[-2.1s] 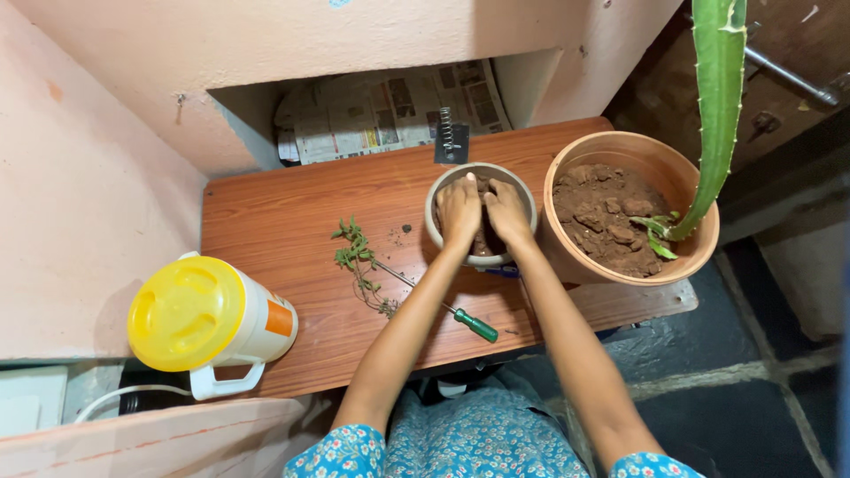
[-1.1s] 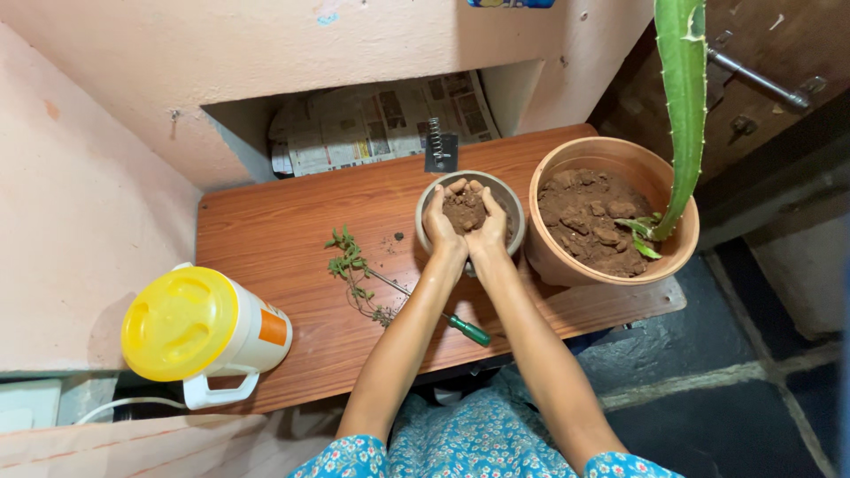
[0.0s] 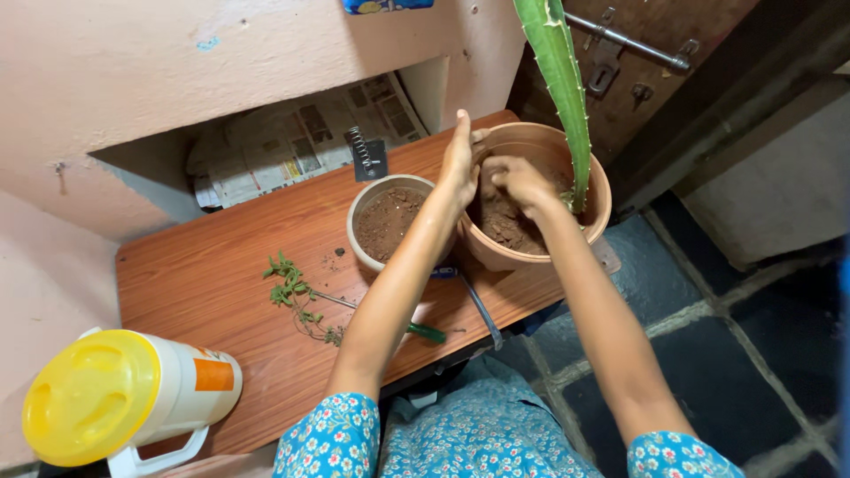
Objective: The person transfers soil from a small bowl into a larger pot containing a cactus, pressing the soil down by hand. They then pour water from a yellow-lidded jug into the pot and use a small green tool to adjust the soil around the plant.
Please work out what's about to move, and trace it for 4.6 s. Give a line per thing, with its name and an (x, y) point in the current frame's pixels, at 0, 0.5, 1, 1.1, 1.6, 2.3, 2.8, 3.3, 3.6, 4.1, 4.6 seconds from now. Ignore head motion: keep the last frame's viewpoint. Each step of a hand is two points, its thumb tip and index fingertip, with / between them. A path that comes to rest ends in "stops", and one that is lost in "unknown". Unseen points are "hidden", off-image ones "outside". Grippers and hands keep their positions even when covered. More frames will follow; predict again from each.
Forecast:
brown soil: (497, 199) (497, 199) (497, 199) (497, 199) (497, 199) (399, 226) (385, 215) (483, 160) (538, 172) (382, 233) (382, 233)
left hand: (459, 113)/(492, 131) (432, 128)/(479, 137) (339, 169)/(380, 170) (325, 180)/(364, 177) (316, 191)/(354, 185) (339, 192)/(363, 189) (348, 197)/(371, 190) (451, 139)/(481, 139) (518, 132)/(546, 148) (472, 125)/(490, 130) (370, 219)/(379, 206)
right hand: (491, 177)/(480, 167) (521, 227)/(481, 206) (412, 243)/(418, 228) (404, 263)/(423, 239) (387, 228)/(387, 206) (375, 240)/(381, 237) (394, 184)/(392, 199) (500, 130)/(492, 146) (539, 153)/(546, 150) (482, 153)/(496, 121) (409, 250)/(421, 223)

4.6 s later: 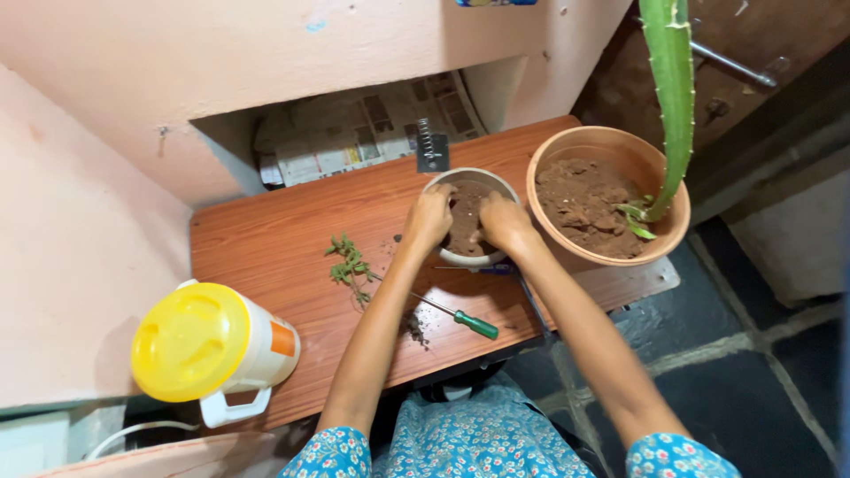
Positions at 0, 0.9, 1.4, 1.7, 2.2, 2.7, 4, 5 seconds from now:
brown soil: (466, 216) (466, 216) (466, 216) (467, 206) (459, 201) (462, 204) (466, 214) (466, 214)
left hand: (444, 200)/(453, 189) (431, 197)/(441, 174) (449, 184)/(445, 179) (472, 189)/(449, 188) (443, 187)/(452, 183) (430, 189)/(455, 183) (551, 112)/(578, 127) (551, 116)/(582, 125)
right hand: (475, 236)/(488, 211) (455, 201)/(467, 179) (448, 197)/(455, 186) (460, 196)/(461, 183) (466, 187)/(455, 182) (485, 184)/(473, 180) (574, 231)/(560, 203) (563, 239)/(560, 198)

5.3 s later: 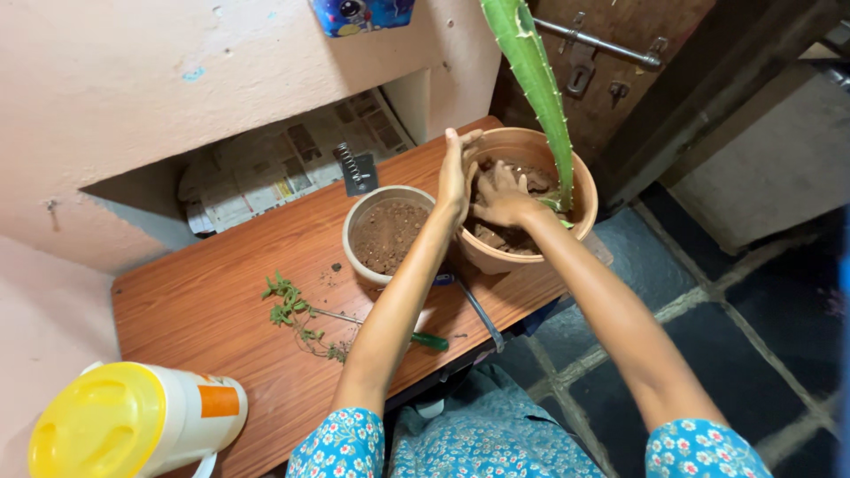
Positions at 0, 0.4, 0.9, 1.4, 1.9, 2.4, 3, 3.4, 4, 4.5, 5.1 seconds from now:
brown soil: (390, 232) (390, 232) (390, 232) (390, 232) (390, 232) (399, 239) (394, 229) (410, 186) (404, 238) stops
left hand: (446, 134)/(481, 132) (381, 145)/(420, 149) (338, 202)/(365, 198) (323, 208)/(355, 196) (318, 211)/(346, 195) (326, 210)/(352, 197) (332, 218)/(355, 208) (367, 188)/(386, 173) (465, 140)/(492, 146) (366, 153)/(400, 146) (318, 205)/(352, 193)
right hand: (465, 211)/(476, 168) (458, 205)/(448, 177) (412, 277)/(420, 244) (382, 263)/(387, 230) (364, 241)/(366, 221) (359, 261)/(357, 247) (387, 198)/(386, 216) (408, 154)/(405, 178) (518, 160)/(516, 165) (444, 156)/(429, 151) (365, 258)/(363, 245)

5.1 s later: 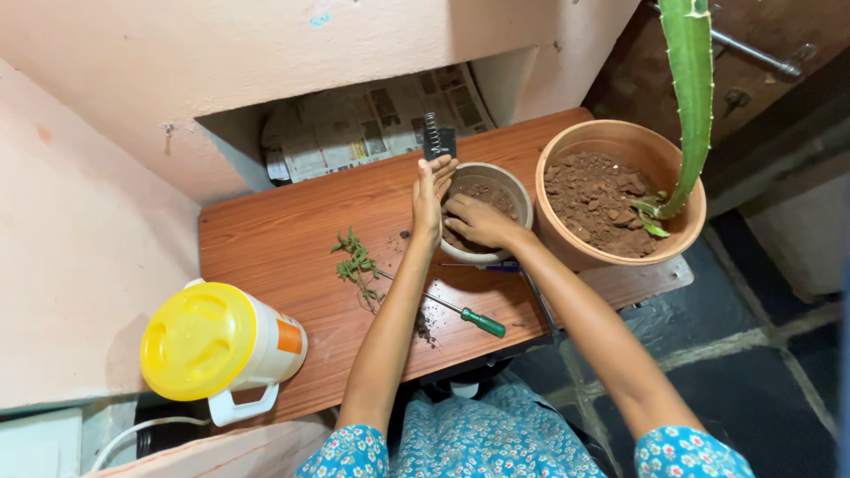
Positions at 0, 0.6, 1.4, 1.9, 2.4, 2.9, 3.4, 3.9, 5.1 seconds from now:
brown soil: (481, 210) (481, 210) (482, 175) (614, 167) (477, 212) (477, 212) (477, 212) (477, 212) (471, 215)
left hand: (418, 163)/(448, 158) (423, 164)/(451, 159) (457, 162)/(480, 154) (604, 121)/(619, 128) (588, 133)/(591, 138) (448, 139)/(472, 141) (415, 172)/(439, 171) (436, 169)/(451, 169) (445, 177)/(451, 173)
right hand: (449, 225)/(448, 212) (457, 240)/(485, 244) (496, 141)/(500, 165) (619, 130)/(613, 153) (588, 208)/(605, 166) (493, 203)/(496, 192) (458, 236)/(480, 215) (458, 204)/(455, 197) (458, 194)/(461, 212)

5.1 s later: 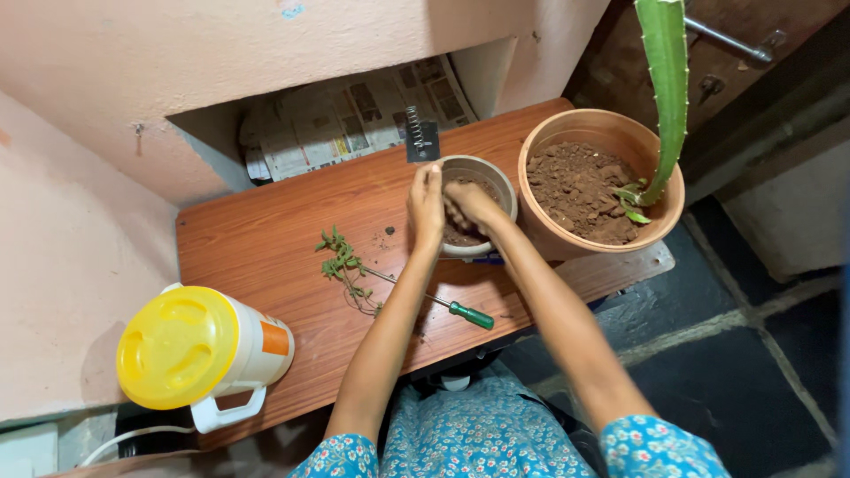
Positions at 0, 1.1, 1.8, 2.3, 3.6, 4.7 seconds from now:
brown soil: (461, 208) (615, 164) (469, 202) (469, 202) (469, 202) (463, 180)
left hand: (433, 171)/(439, 167) (615, 118)/(626, 132) (566, 108)/(574, 99) (418, 151)/(437, 148) (413, 162)/(432, 154) (429, 164)/(443, 152)
right hand: (448, 187)/(451, 206) (616, 141)/(625, 140) (573, 139)/(591, 111) (480, 187)/(467, 174) (430, 215)/(428, 202) (465, 158)/(464, 172)

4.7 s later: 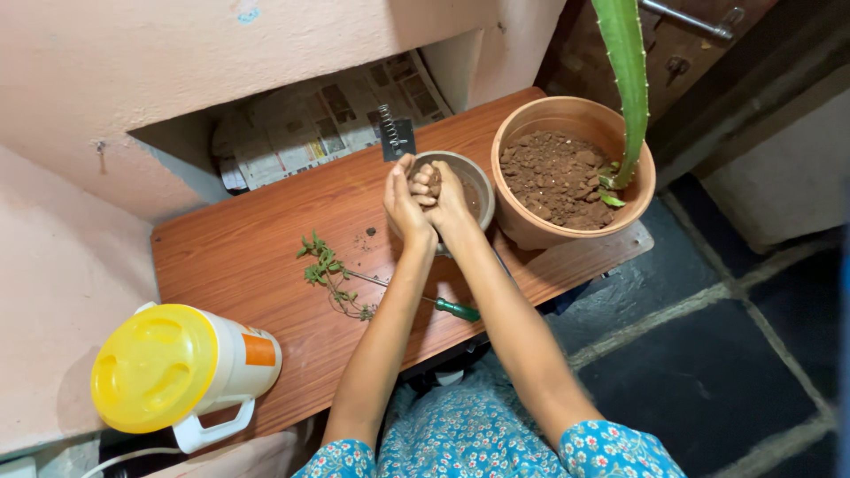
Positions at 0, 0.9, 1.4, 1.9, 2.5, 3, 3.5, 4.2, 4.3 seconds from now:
brown soil: (430, 183) (435, 204) (435, 204) (435, 204) (435, 204) (435, 204) (435, 204) (435, 204) (432, 212)
left hand: (395, 170)/(409, 157) (499, 92)/(518, 91) (519, 101)/(532, 96) (468, 109)/(500, 103) (373, 160)/(401, 152) (368, 160)/(398, 152) (372, 160)/(398, 153) (384, 159)/(404, 154) (393, 163)/(408, 160)
right hand: (433, 161)/(433, 175) (568, 173)/(573, 164) (531, 180)/(533, 140) (545, 184)/(519, 168) (446, 195)/(436, 186) (419, 205)/(422, 208) (404, 221)/(401, 206) (416, 219)/(440, 224) (422, 198)/(428, 215)

